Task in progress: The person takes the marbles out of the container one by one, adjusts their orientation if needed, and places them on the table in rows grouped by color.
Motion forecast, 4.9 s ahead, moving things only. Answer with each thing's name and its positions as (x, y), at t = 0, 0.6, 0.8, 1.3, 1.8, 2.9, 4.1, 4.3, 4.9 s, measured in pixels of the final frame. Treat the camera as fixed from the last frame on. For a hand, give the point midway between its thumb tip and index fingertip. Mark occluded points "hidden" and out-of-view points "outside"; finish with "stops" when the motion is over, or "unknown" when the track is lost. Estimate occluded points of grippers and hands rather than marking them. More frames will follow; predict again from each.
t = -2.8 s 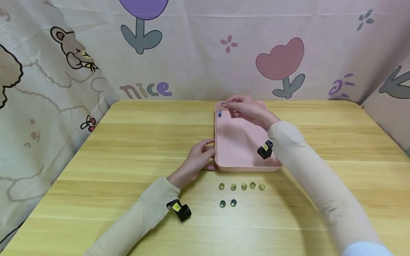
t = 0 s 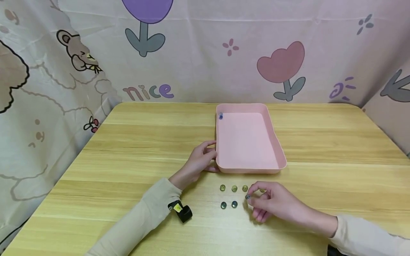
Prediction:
right hand: (244, 203) (241, 205) (241, 206) (242, 208) (242, 208) (243, 209) (263, 201) (265, 180) (253, 141)

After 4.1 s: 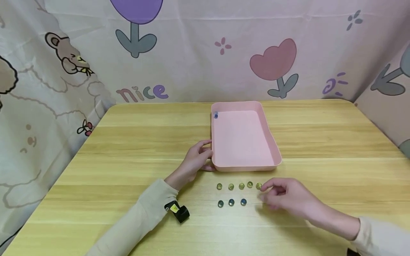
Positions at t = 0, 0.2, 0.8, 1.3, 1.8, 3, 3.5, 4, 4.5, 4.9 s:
blue glass marble: (216, 116) (216, 116) (216, 116) (216, 116) (216, 116) hidden (218, 115) (219, 108) stops
right hand: (259, 198) (260, 178) (247, 140) (230, 112) (222, 109) (215, 119) (216, 116) (215, 110) (216, 109) (217, 113)

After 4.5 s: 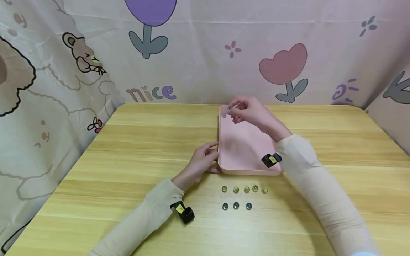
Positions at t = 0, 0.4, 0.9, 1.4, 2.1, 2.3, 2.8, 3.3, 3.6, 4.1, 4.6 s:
blue glass marble: (228, 110) (228, 113) (231, 121) (238, 144) (250, 176) (257, 189) (262, 198) (258, 202) stops
right hand: (224, 111) (225, 115) (228, 124) (235, 147) (247, 182) (253, 195) (258, 205) (254, 208) stops

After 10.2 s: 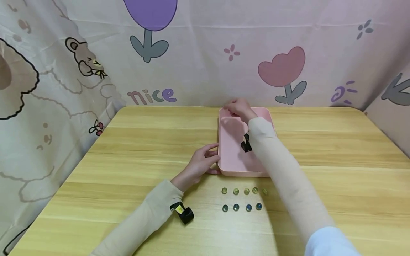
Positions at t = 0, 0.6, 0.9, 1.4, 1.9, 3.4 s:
pale blue glass marble: (224, 108) (228, 102) (232, 115) (242, 145) (255, 170) (269, 204)
right hand: (221, 108) (223, 104) (228, 116) (240, 148) (254, 174) (265, 208)

